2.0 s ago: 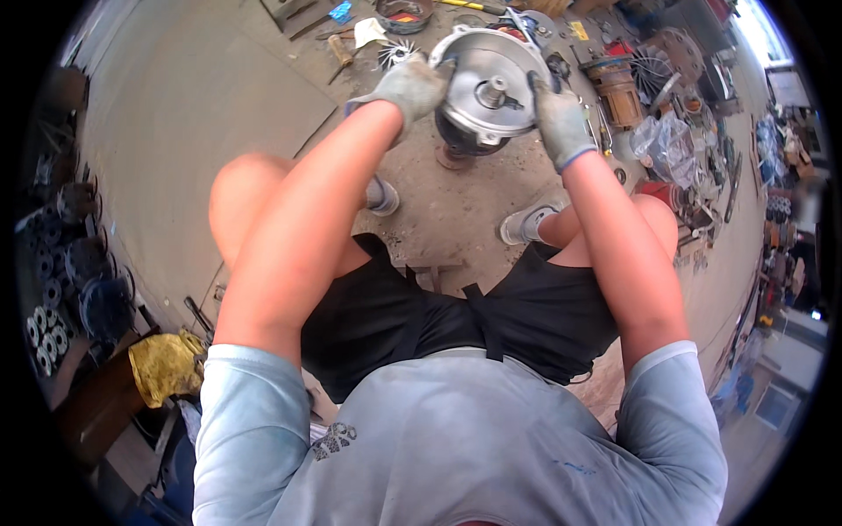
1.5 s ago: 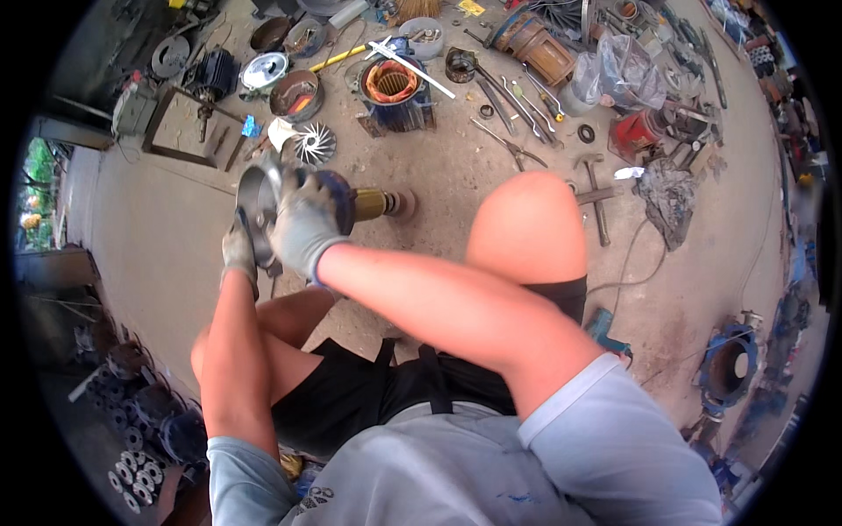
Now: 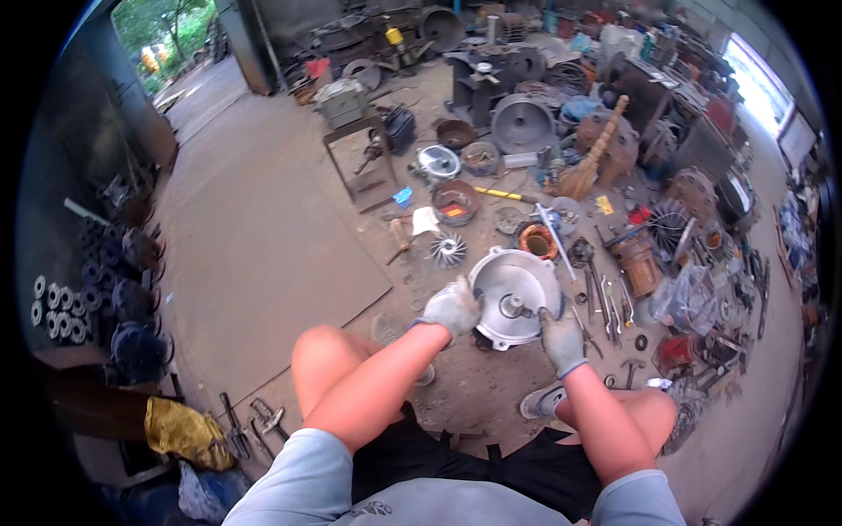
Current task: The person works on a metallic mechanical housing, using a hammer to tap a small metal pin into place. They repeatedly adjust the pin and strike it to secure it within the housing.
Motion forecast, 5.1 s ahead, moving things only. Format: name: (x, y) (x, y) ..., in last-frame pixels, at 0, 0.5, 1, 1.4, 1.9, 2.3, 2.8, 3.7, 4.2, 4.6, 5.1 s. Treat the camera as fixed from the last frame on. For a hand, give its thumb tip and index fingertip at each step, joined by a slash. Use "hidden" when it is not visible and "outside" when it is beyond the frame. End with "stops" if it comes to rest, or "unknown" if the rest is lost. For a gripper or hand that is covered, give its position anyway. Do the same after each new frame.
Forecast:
woven folding stool: hidden hidden hidden hidden hidden (417, 483) (417, 483) (417, 483) (422, 485) (416, 468) outside
left hand: (481, 297)/(462, 288) (475, 284)/(453, 262) (465, 258)/(464, 238) (485, 221)/(483, 213) (492, 223)/(491, 226) (465, 222)/(467, 238) (279, 321)/(279, 334) (301, 236)/(298, 241) (258, 188)/(253, 189) (313, 236)/(315, 237) (260, 195)/(258, 193)
right hand: (544, 308)/(556, 292) (530, 309)/(564, 281) (509, 284)/(575, 237) (544, 224)/(549, 227) (548, 231)/(555, 234) (559, 267)/(559, 270) (599, 445)/(596, 443) (318, 506)/(311, 522) (377, 495)/(367, 491) (357, 470)/(353, 467) outside

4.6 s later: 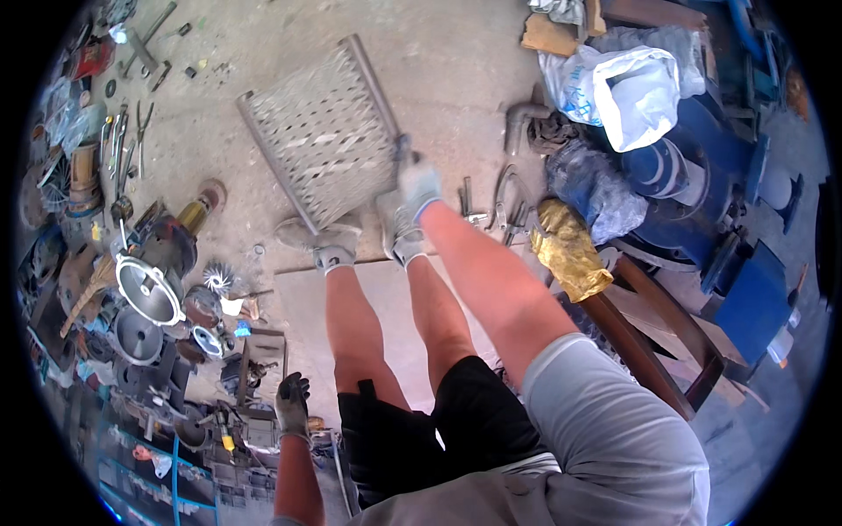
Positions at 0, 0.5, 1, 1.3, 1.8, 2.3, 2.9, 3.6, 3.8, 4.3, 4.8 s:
woven folding stool: (322, 134) (527, 29) (549, 30) (544, 22) stops
small blue packet: (242, 329) (242, 329) (242, 329) (242, 329) (242, 329) (242, 329) (236, 324) (252, 302) (251, 301) (250, 300) (220, 371)
left hand: (295, 381)/(297, 374) (334, 417)/(336, 417) (347, 398)/(348, 397) (348, 399)/(356, 400) (380, 374)/(382, 376) (279, 325)/(283, 340) (245, 312)/(236, 323) (267, 300)/(248, 294) (267, 299)/(247, 293) (259, 296)/(238, 294) (218, 350)/(218, 367)
right hand: (403, 151)/(412, 149) (592, 65)/(576, 63) (565, 114)/(555, 119) (480, 204)/(479, 207) (414, 213)/(413, 211) (269, 366)/(262, 359) (226, 320)/(218, 308) (238, 325)/(224, 318) (237, 329)/(224, 322) (238, 333)/(224, 327) (237, 338)/(223, 330)

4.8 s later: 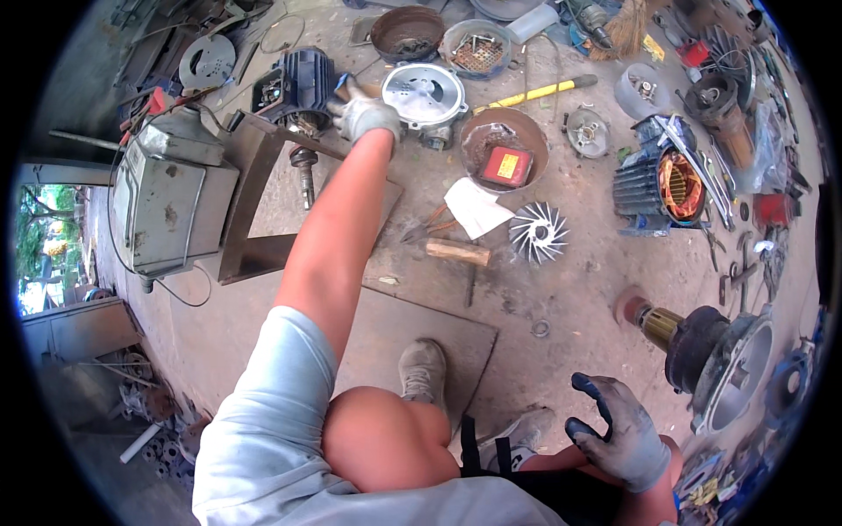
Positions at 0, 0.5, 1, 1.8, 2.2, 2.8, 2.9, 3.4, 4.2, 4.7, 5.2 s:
small blue packet: (341, 83) (360, 82) stops
rusty bowl holding a red box: (504, 150) (504, 150) (607, 200) (536, 157) stops
left hand: (384, 109)/(348, 81) (470, 136)/(440, 124) (554, 198)/(541, 184) (501, 168)/(491, 166) (492, 124)/(485, 97) (494, 100)/(505, 94) (490, 98)/(499, 94) (468, 101)/(469, 98) (489, 106)/(490, 102) (473, 101)/(481, 96) (516, 85)/(522, 74)
right hand: (574, 432)/(585, 381) (586, 455)/(606, 407) (591, 467)/(608, 436) (591, 466)/(609, 436) (583, 467)/(602, 439) (570, 471)/(583, 454) (566, 471)/(579, 455) (562, 468)/(577, 449) (547, 473)/(567, 456) (503, 456)/(520, 443) outside

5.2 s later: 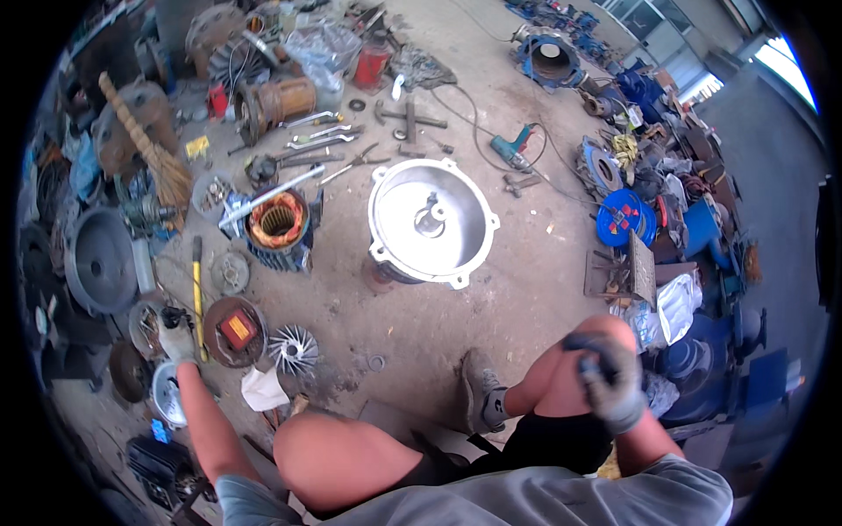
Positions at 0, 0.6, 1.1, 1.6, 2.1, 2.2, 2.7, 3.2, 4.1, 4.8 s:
small metal pin: hidden (330, 220) (364, 214) (408, 191) (451, 169) (460, 165) (478, 166) (482, 162) hidden (507, 145)
claw hammer: (408, 117) (408, 117) (408, 117) (408, 121) (477, 94) (510, 76) (574, 50) (557, 85) (530, 108) (521, 110)
left hand: (185, 316)/(178, 307) (320, 209)/(316, 213) (368, 213)/(358, 213) (459, 292)/(435, 305) (470, 198)/(429, 195) (455, 152)/(425, 149) (460, 160)/(463, 143) (463, 160)/(475, 142) (503, 145)/(495, 144) (508, 139)/(498, 135)
right hand: (579, 373)/(576, 345) (557, 213)/(555, 205) (430, 147)/(440, 129) (435, 133)/(437, 128) (467, 90)/(471, 98) (518, 93)/(511, 96) (580, 24)/(568, 22) (545, 100)/(523, 108) (517, 143)/(507, 149) (521, 137)/(499, 152)

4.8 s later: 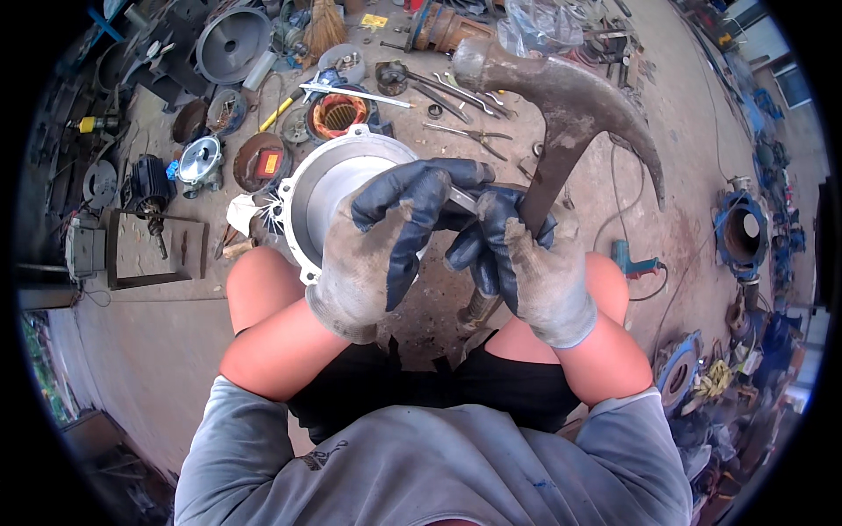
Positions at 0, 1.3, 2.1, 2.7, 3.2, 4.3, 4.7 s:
small metal pin: (462, 200) (452, 210) (435, 218) (446, 220) (454, 222) (469, 197) (433, 181)
claw hammer: (550, 178) (528, 169) (480, 189) (476, 191) (482, 196) (473, 212) (489, 165)
left hand: (434, 182)/(471, 179) (446, 248)/(462, 188) (414, 257)/(427, 204) (417, 235)/(430, 213) (392, 178)/(438, 186) (453, 226)/(458, 200) (393, 204)/(412, 161)
right hand: (492, 207)/(468, 205) (475, 203)/(452, 200) (448, 211)/(410, 220) (451, 224)/(416, 248) (477, 211)/(436, 252) (467, 206)/(429, 243) (462, 178)/(432, 198)

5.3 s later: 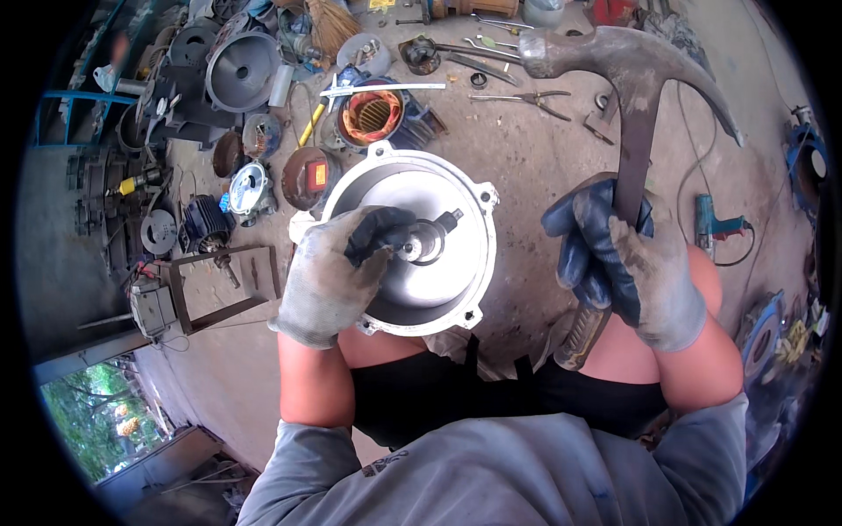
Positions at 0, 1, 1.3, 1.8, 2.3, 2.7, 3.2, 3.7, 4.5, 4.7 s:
claw hammer: (629, 178) (610, 184) (547, 188) (530, 193) (490, 206) (493, 205) (520, 221) (518, 236) (531, 229) (514, 236)
left hand: (382, 252)/(404, 218) (389, 244)/(407, 222) (375, 237)/(400, 216) (391, 233)/(404, 220) (424, 253)/(386, 207) (419, 246)/(390, 201) (422, 256)/(407, 177) (408, 260)/(409, 175) (413, 250)/(410, 178) (416, 253)/(412, 179)
right hand: (595, 199)/(562, 218) (584, 235)/(551, 213) (554, 228)/(517, 196) (537, 243)/(507, 204) (512, 235)/(481, 211) (523, 238)/(502, 228) (542, 256)/(540, 249) (546, 274)/(536, 253) (551, 266)/(542, 243) (541, 268)/(534, 246)

